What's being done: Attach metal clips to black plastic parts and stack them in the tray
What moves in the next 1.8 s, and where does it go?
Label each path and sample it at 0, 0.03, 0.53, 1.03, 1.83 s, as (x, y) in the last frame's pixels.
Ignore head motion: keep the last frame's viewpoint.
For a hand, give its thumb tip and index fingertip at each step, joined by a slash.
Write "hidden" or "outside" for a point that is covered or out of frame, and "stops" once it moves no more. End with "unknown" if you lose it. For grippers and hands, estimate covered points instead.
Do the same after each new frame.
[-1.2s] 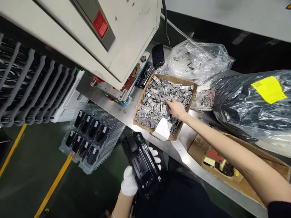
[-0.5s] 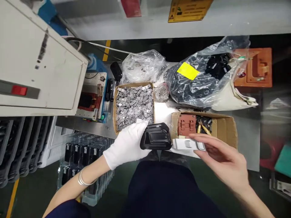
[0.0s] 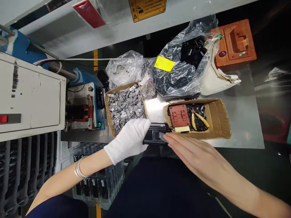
glossy black plastic housing: (156, 134) (157, 134) (158, 132) (152, 126) (131, 145)
small silver metal clip: (164, 137) (162, 137) (162, 134) (155, 130) hidden
left hand: (146, 140)/(149, 128) (146, 140)/(150, 127) (150, 135)/(152, 122) (141, 130)/(145, 115) (134, 152)/(127, 135)
right hand: (185, 147)/(165, 138) (185, 148)/(163, 139) (168, 138)/(164, 130) (160, 129)/(157, 136) (192, 63)/(198, 58)

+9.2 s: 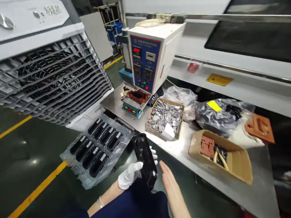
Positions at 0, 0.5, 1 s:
glossy black plastic housing: (145, 160) (139, 124) (144, 112)
left hand: (140, 163)/(150, 152) (139, 127)/(143, 126) (136, 120)/(138, 113)
right hand: (163, 173)/(159, 162) (141, 131)/(146, 118) (144, 117)/(149, 109)

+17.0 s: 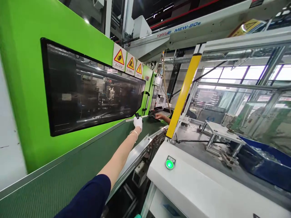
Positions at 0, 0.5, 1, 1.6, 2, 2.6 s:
glossy black plastic housing: (120, 120) (130, 114) (128, 119) (135, 113) (134, 115) outside

